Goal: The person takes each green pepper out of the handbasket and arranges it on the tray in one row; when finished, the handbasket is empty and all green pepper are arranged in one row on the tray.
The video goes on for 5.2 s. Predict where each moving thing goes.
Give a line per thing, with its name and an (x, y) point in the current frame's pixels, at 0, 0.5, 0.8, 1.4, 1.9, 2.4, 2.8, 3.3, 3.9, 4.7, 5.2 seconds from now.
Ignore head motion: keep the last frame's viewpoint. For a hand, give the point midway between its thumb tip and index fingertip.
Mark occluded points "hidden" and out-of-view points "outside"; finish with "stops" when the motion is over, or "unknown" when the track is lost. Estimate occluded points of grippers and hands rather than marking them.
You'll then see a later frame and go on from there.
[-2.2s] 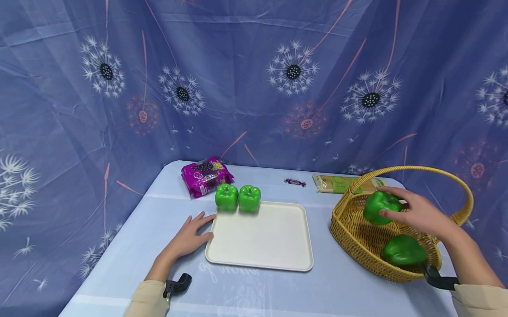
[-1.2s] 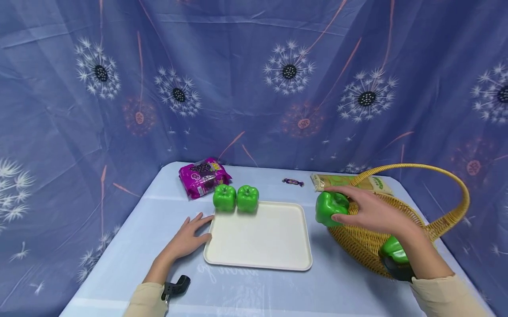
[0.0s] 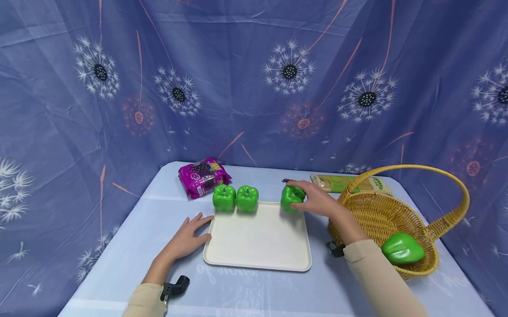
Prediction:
green bell pepper: (292, 198) (282, 200) (275, 201) (269, 201) stops
green bell pepper: (402, 249) (402, 249) (402, 249) (402, 249) (402, 249) (402, 249) (402, 249) (402, 249) (402, 249) (400, 249) (392, 233)
right hand: (289, 196) (278, 198) (271, 198) (266, 197) (271, 196) (286, 200) (305, 212) (345, 211) (377, 209) (390, 237) (386, 217)

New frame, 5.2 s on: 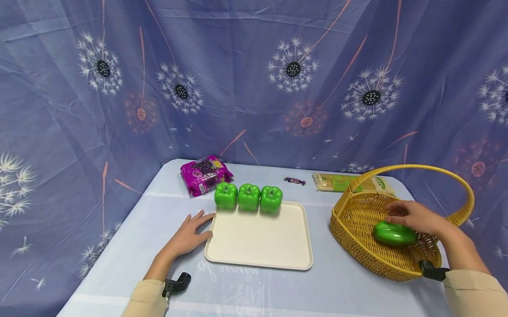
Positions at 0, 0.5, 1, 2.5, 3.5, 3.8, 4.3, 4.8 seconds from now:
green bell pepper: (395, 233) (394, 231) (384, 223) (383, 213) (378, 212) (378, 213) (383, 210) (379, 214)
right hand: (388, 217) (394, 225) (384, 217) (378, 205) (375, 206) (376, 206) (381, 202) (379, 208)

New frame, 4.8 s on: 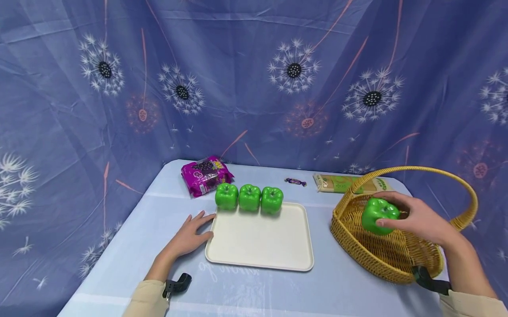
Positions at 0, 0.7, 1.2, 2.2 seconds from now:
green bell pepper: (380, 216) (340, 218) (307, 207) (294, 202)
right hand: (380, 210) (337, 216) (306, 206) (296, 199)

